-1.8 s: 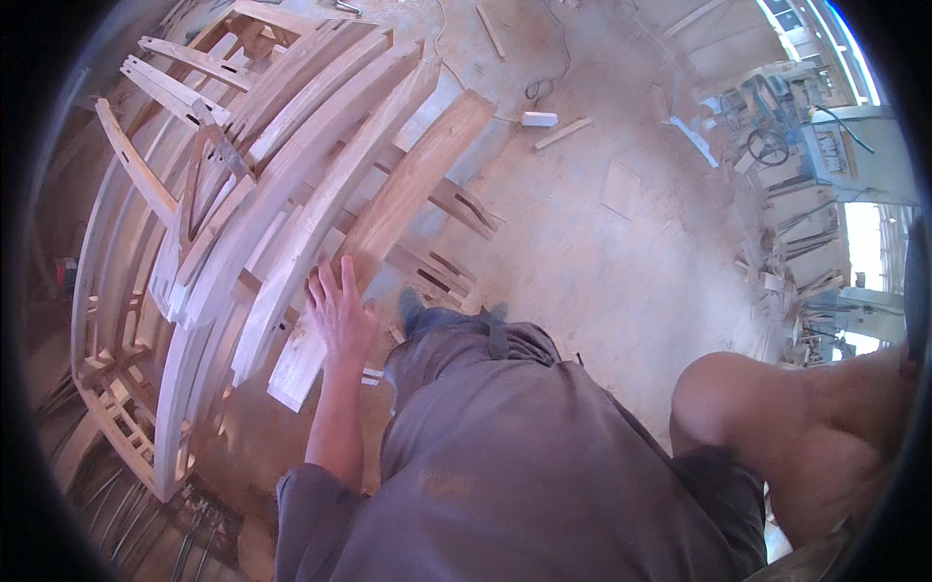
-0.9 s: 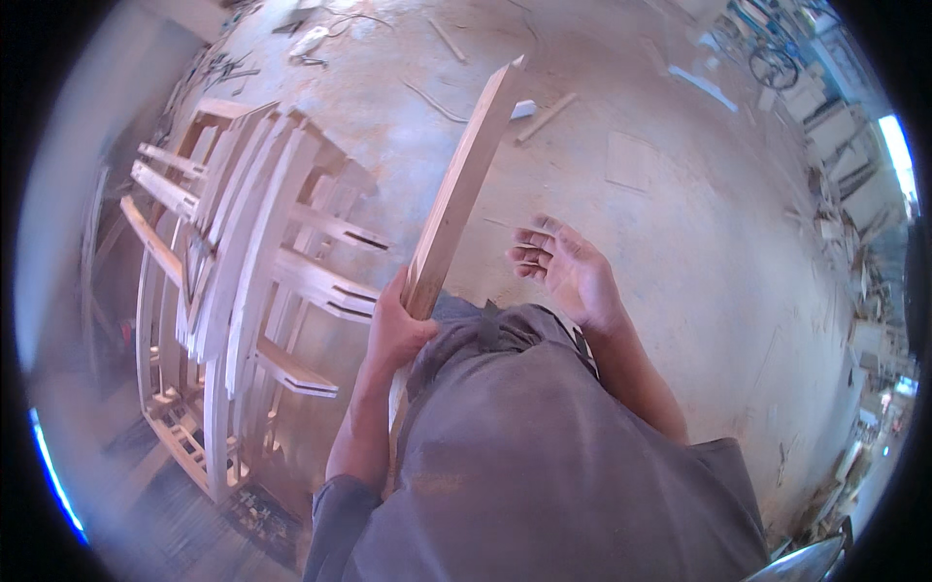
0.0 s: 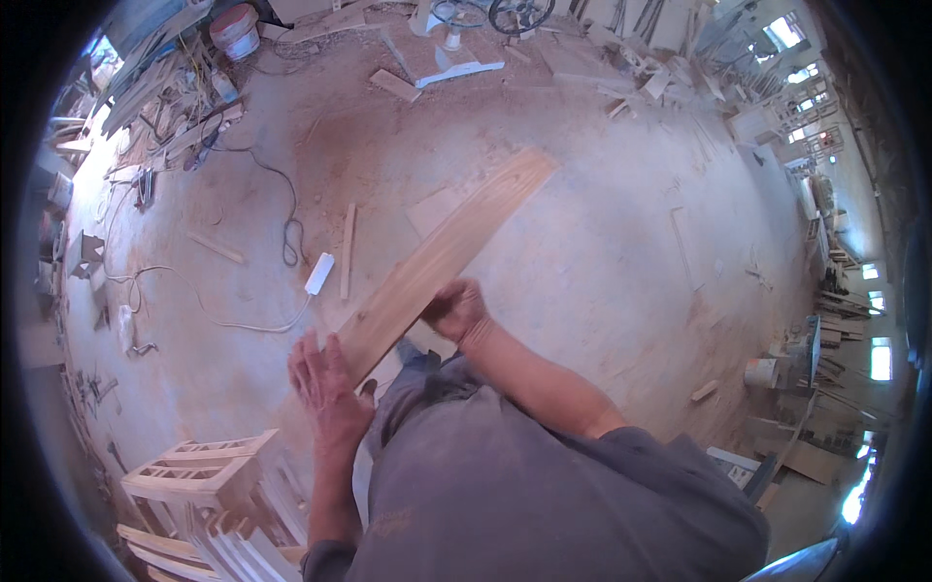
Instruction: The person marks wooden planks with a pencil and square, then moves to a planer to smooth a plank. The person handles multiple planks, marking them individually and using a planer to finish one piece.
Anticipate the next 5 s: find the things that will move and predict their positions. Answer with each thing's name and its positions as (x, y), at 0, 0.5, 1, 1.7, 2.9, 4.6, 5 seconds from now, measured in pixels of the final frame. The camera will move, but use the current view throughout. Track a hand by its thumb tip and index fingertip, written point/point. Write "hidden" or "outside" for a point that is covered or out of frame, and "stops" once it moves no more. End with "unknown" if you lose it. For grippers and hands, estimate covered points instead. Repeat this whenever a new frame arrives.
curved wooden plank: (430, 269) (415, 118) (434, 53) (404, 17) outside (380, 11) (378, 16)
left hand: (363, 383)/(330, 335) (305, 214)/(255, 190) (317, 137)/(297, 108) (292, 60)/(300, 72) (291, 46)/(290, 36) (283, 15)/(280, 10) (279, 19)/(277, 13)
right hand: (441, 287)/(421, 271) (466, 117)/(451, 87) (473, 51)/(451, 42) (430, 10)/(436, 7) outside outside outside

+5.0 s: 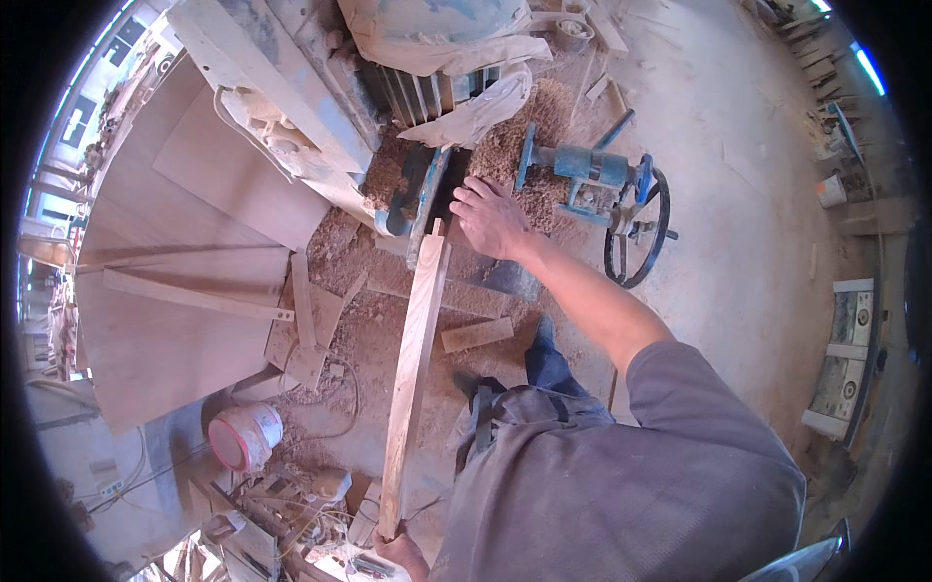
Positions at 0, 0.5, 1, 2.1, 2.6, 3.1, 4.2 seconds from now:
curved wooden plank: (414, 356) (432, 289) (439, 233) (447, 207) (453, 200) (460, 199) (446, 203)
left hand: (403, 523)/(384, 521) (410, 465)/(390, 464) (418, 350)/(391, 354) (428, 308)/(401, 318) (437, 304)/(413, 310) (439, 305)/(426, 305) (432, 303)/(414, 315)
right hand: (465, 220)/(456, 205) (495, 236)/(487, 205) (680, 111)/(680, 106) (625, 137)/(637, 168) unknown

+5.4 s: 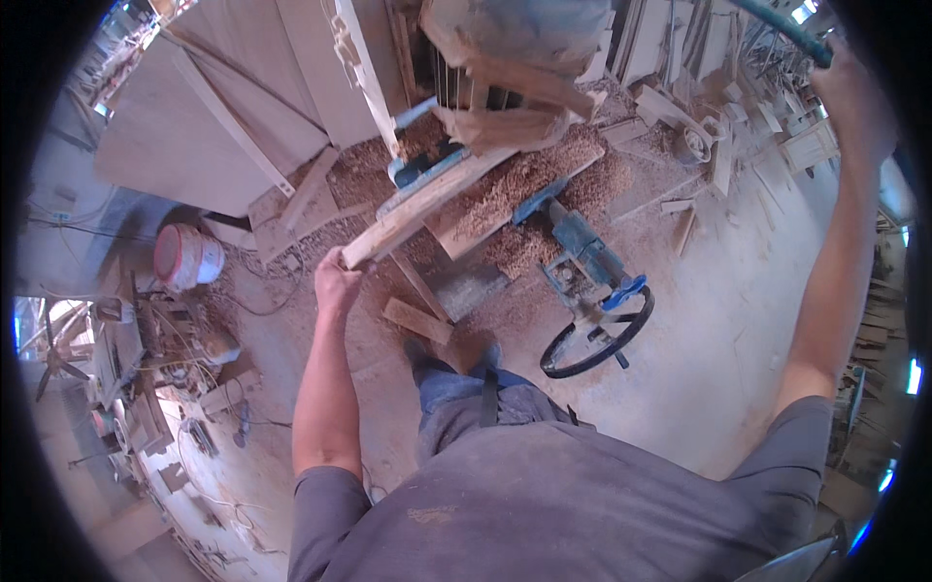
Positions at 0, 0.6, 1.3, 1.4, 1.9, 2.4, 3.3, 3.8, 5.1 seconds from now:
curved wooden plank: (444, 189) (444, 183) (467, 157) stops
left hand: (370, 263)/(354, 255) (366, 259)/(343, 242) (426, 450)/(417, 448) (424, 448)/(413, 446) (406, 434)/(400, 432) (436, 466)/(434, 466) (420, 529)/(422, 525) (344, 535)/(349, 533) (344, 486)/(349, 485)

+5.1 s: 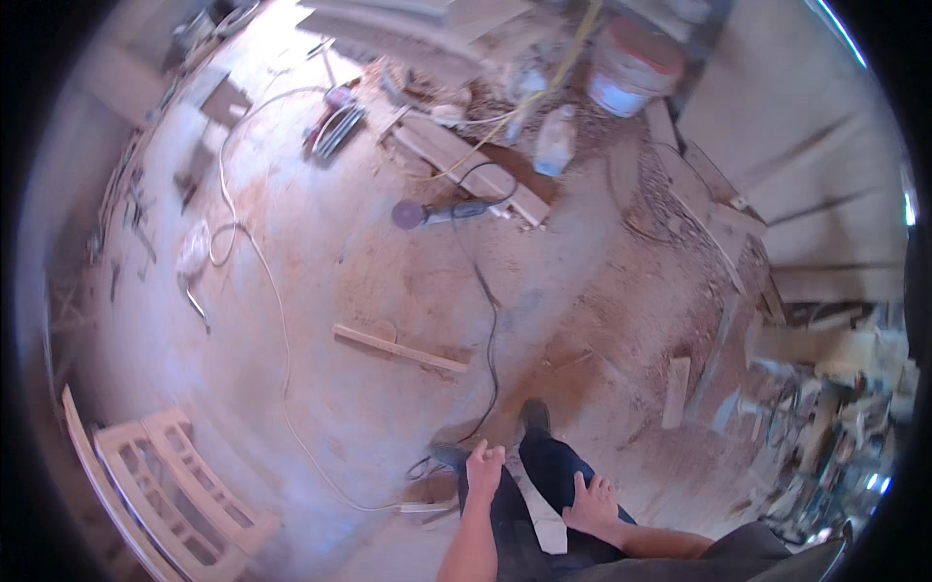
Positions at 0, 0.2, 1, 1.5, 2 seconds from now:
left hand: (500, 451)/(483, 442) (498, 526)/(480, 507) (526, 534)/(498, 527) (661, 543)/(634, 545) (694, 547)/(672, 552)
right hand: (570, 510)/(584, 474) (561, 527)/(577, 494) outside outside outside

